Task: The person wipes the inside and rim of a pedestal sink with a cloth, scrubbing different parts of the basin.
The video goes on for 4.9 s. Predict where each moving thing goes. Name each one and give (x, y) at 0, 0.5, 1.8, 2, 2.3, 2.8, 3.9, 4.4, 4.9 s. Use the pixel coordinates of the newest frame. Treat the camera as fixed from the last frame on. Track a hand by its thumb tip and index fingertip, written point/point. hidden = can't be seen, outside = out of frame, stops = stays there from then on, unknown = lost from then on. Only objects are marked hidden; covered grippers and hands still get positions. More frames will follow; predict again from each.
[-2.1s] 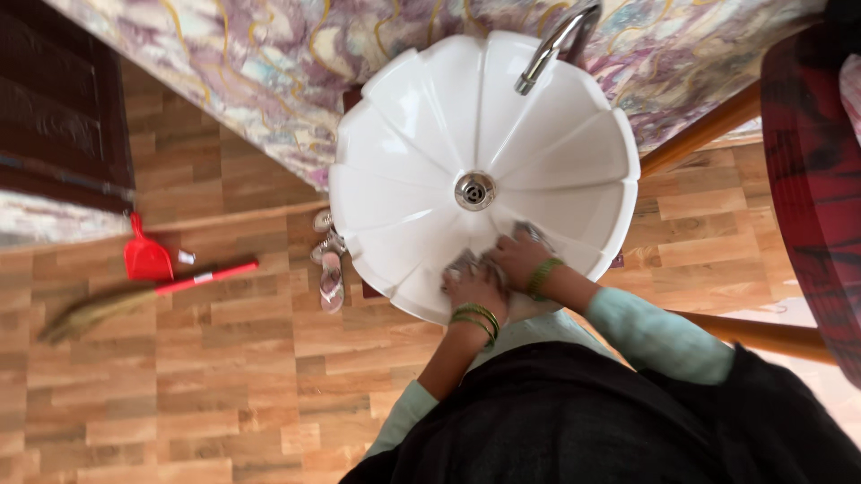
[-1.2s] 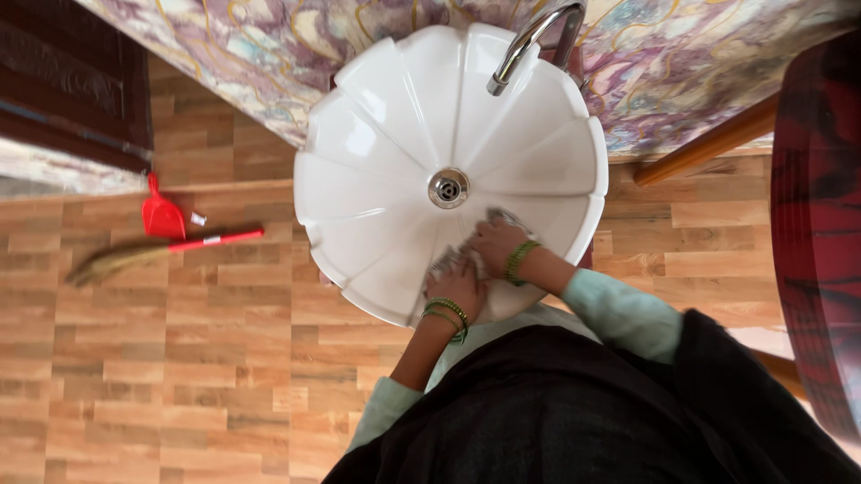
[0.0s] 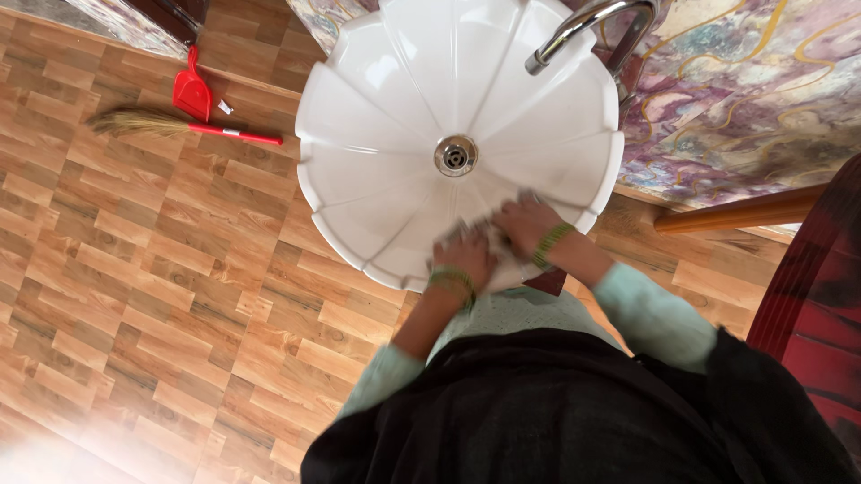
grey checked cloth: (490, 234) (499, 256) (501, 251) (505, 245) (487, 201) (519, 224) (525, 188) (536, 175) (556, 177)
left hand: (496, 257)/(485, 234) (502, 282)/(494, 261) (500, 275)/(492, 257) (519, 271)/(502, 248) (508, 221)/(485, 202) (546, 241)/(520, 232) (553, 197)/(530, 197) (560, 181)/(543, 191) (590, 183)/(547, 182)
right hand: (514, 240)/(500, 227) (528, 268)/(512, 246) (521, 266)/(513, 239) (529, 259)/(510, 231) (508, 203)/(488, 188) (547, 217)/(519, 214) (540, 181)/(519, 178) (549, 168)/(529, 167) (581, 156)/(551, 168)

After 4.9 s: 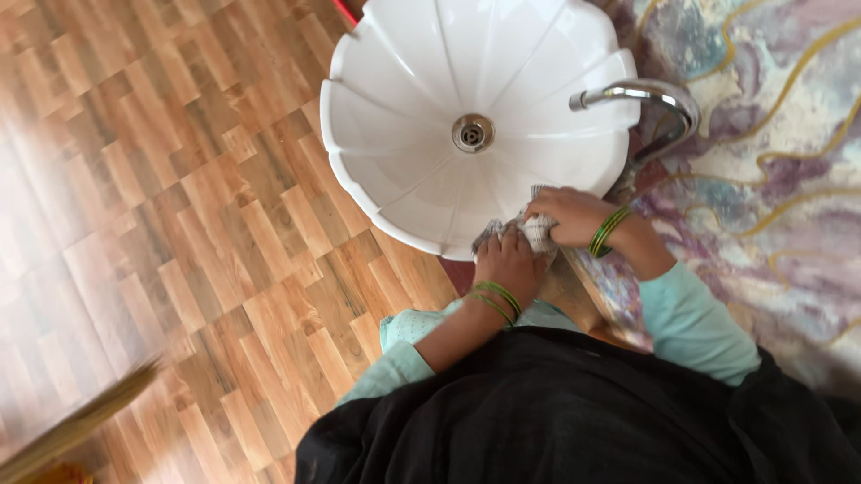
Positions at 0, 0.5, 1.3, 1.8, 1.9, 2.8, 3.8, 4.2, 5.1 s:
grey checked cloth: (527, 231) (490, 216) (494, 219) (497, 204) (482, 200) (464, 214) (469, 249) (437, 194) (449, 158)
left hand: (545, 257)/(517, 230) (511, 229)/(492, 231) (515, 234)/(501, 226) (516, 219)/(504, 210) (508, 216)/(496, 204) (475, 235)/(455, 215) (469, 270)/(453, 253) (445, 214)/(429, 191) (411, 223)/(388, 197)
right hand: (558, 231)/(530, 222) (505, 217)/(493, 208) (515, 225)/(497, 207) (515, 211)/(502, 195) (498, 215)/(485, 188) (482, 215)/(461, 199) (493, 245)/(479, 240) (455, 199)/(443, 180) (465, 176)/(461, 130)

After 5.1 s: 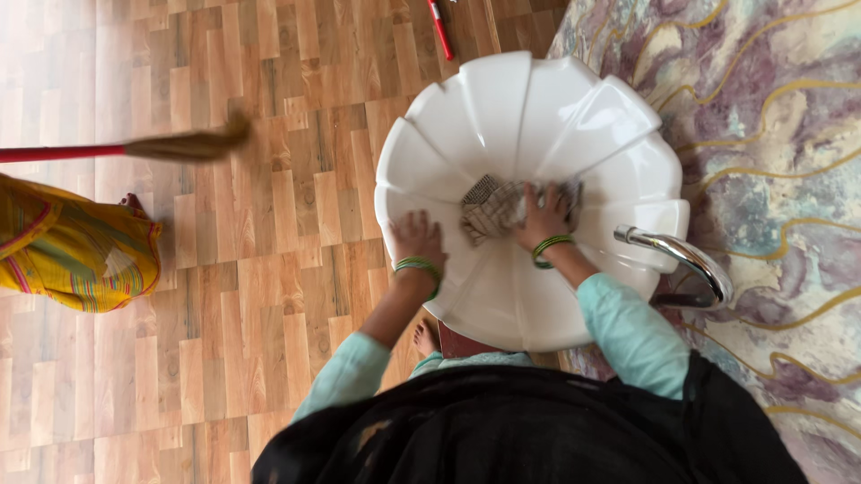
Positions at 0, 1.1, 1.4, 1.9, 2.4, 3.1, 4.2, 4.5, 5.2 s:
grey checked cloth: (506, 206) (510, 216) (507, 183) (510, 272) (505, 239) (523, 231) (516, 255) (527, 237) (522, 234)
left hand: (448, 254)/(435, 220) (460, 249)/(441, 216) (466, 246)/(447, 216) (451, 235)/(447, 211) (440, 234)/(436, 213) (502, 268)/(500, 235) (492, 280)/(506, 249) (509, 248)/(519, 226) (499, 245)/(506, 226)
right hand: (514, 228)/(528, 184) (521, 232)/(517, 202) (505, 195)/(510, 160) (526, 285)/(512, 261) (509, 264)/(500, 231) (522, 255)/(529, 227) (500, 280)/(516, 258) (520, 249)/(540, 227) (507, 255)/(526, 240)

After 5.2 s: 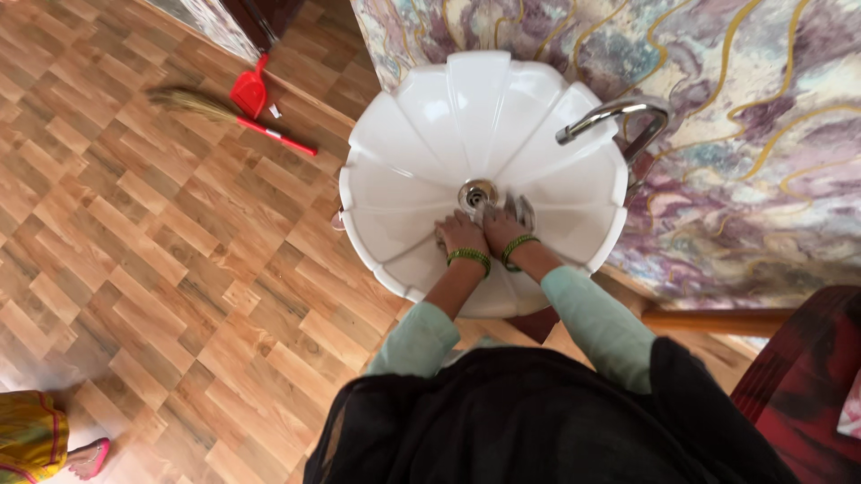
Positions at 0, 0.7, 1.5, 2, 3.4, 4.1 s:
grey checked cloth: (483, 216) (493, 233) (484, 246) (470, 257) (448, 246) (450, 235)
left hand: (478, 238)/(468, 223) (471, 238)/(471, 241) (469, 260)/(468, 260) (453, 277)/(453, 273) (415, 258)/(426, 252) (427, 241)/(440, 235)
right hand: (489, 240)/(490, 218) (478, 253)/(489, 228) (473, 265)/(479, 232) (457, 283)/(469, 267) (426, 256)/(441, 248) (429, 244)/(450, 245)

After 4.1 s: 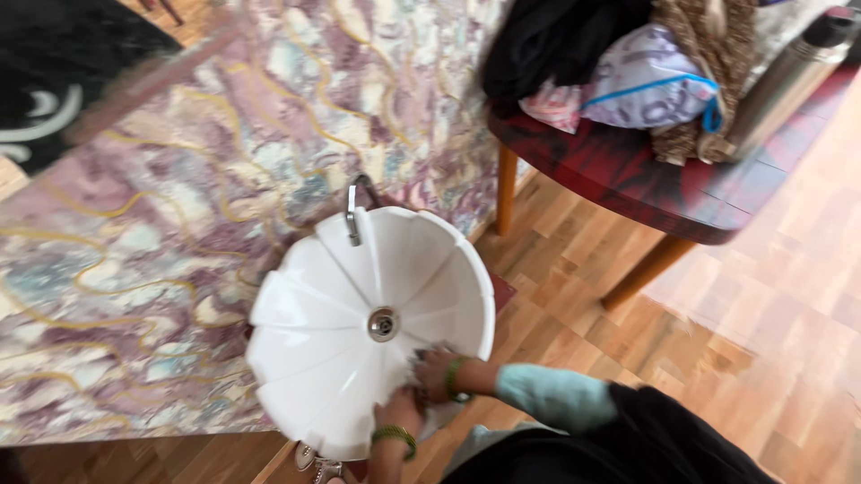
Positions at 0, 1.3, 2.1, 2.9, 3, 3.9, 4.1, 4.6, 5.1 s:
grey checked cloth: (417, 379) (399, 367) (416, 371) (423, 365) (425, 376) (375, 333) (391, 360) (377, 342) (353, 346)
left hand: (420, 404)/(414, 390) (401, 392)/(392, 391) (417, 404)/(418, 397) (433, 401)/(425, 389) (437, 410)/(430, 398) (401, 352)/(384, 355) (418, 372)/(406, 373) (401, 358)/(392, 361) (385, 359)/(357, 358)
right hand: (424, 401)/(426, 380) (407, 390)/(401, 370) (425, 393)/(419, 372) (439, 386)/(436, 369) (447, 397)/(440, 377) (400, 342)/(391, 336) (412, 369)/(399, 364) (402, 350)/(390, 341) (382, 352)/(369, 348)

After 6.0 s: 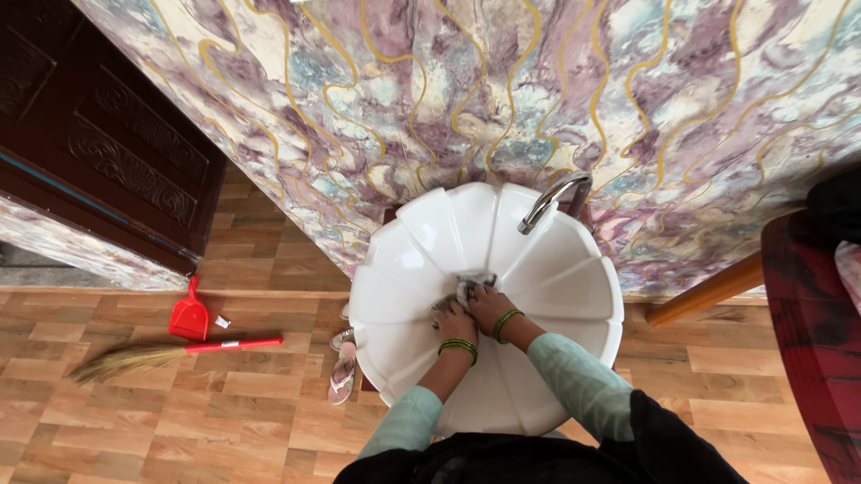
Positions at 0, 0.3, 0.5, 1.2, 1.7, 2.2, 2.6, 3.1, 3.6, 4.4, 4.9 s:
grey checked cloth: (463, 292) (481, 320) (484, 331) (477, 290) (484, 300) (479, 314) (481, 305) (479, 338) (476, 325) (475, 327) (474, 343)
left hand: (467, 326)/(461, 315) (479, 350)/(477, 348) (488, 372)/(483, 363) (481, 320)/(479, 309) (481, 337)/(477, 319) (477, 345)/(481, 332) (480, 339)/(481, 316) (469, 367)/(473, 357) (468, 357)/(472, 343) (468, 367)/(472, 350) (464, 382)/(465, 370)
right hand: (476, 317)/(475, 305) (495, 352)/(495, 332) (494, 366)/(496, 349) (489, 322)/(487, 304) (485, 326)/(484, 300) (488, 351)/(488, 326) (482, 334)/(489, 316) (477, 373)/(485, 352) (480, 351)/(484, 333) (480, 356)/(484, 338) (474, 372)/(481, 355)

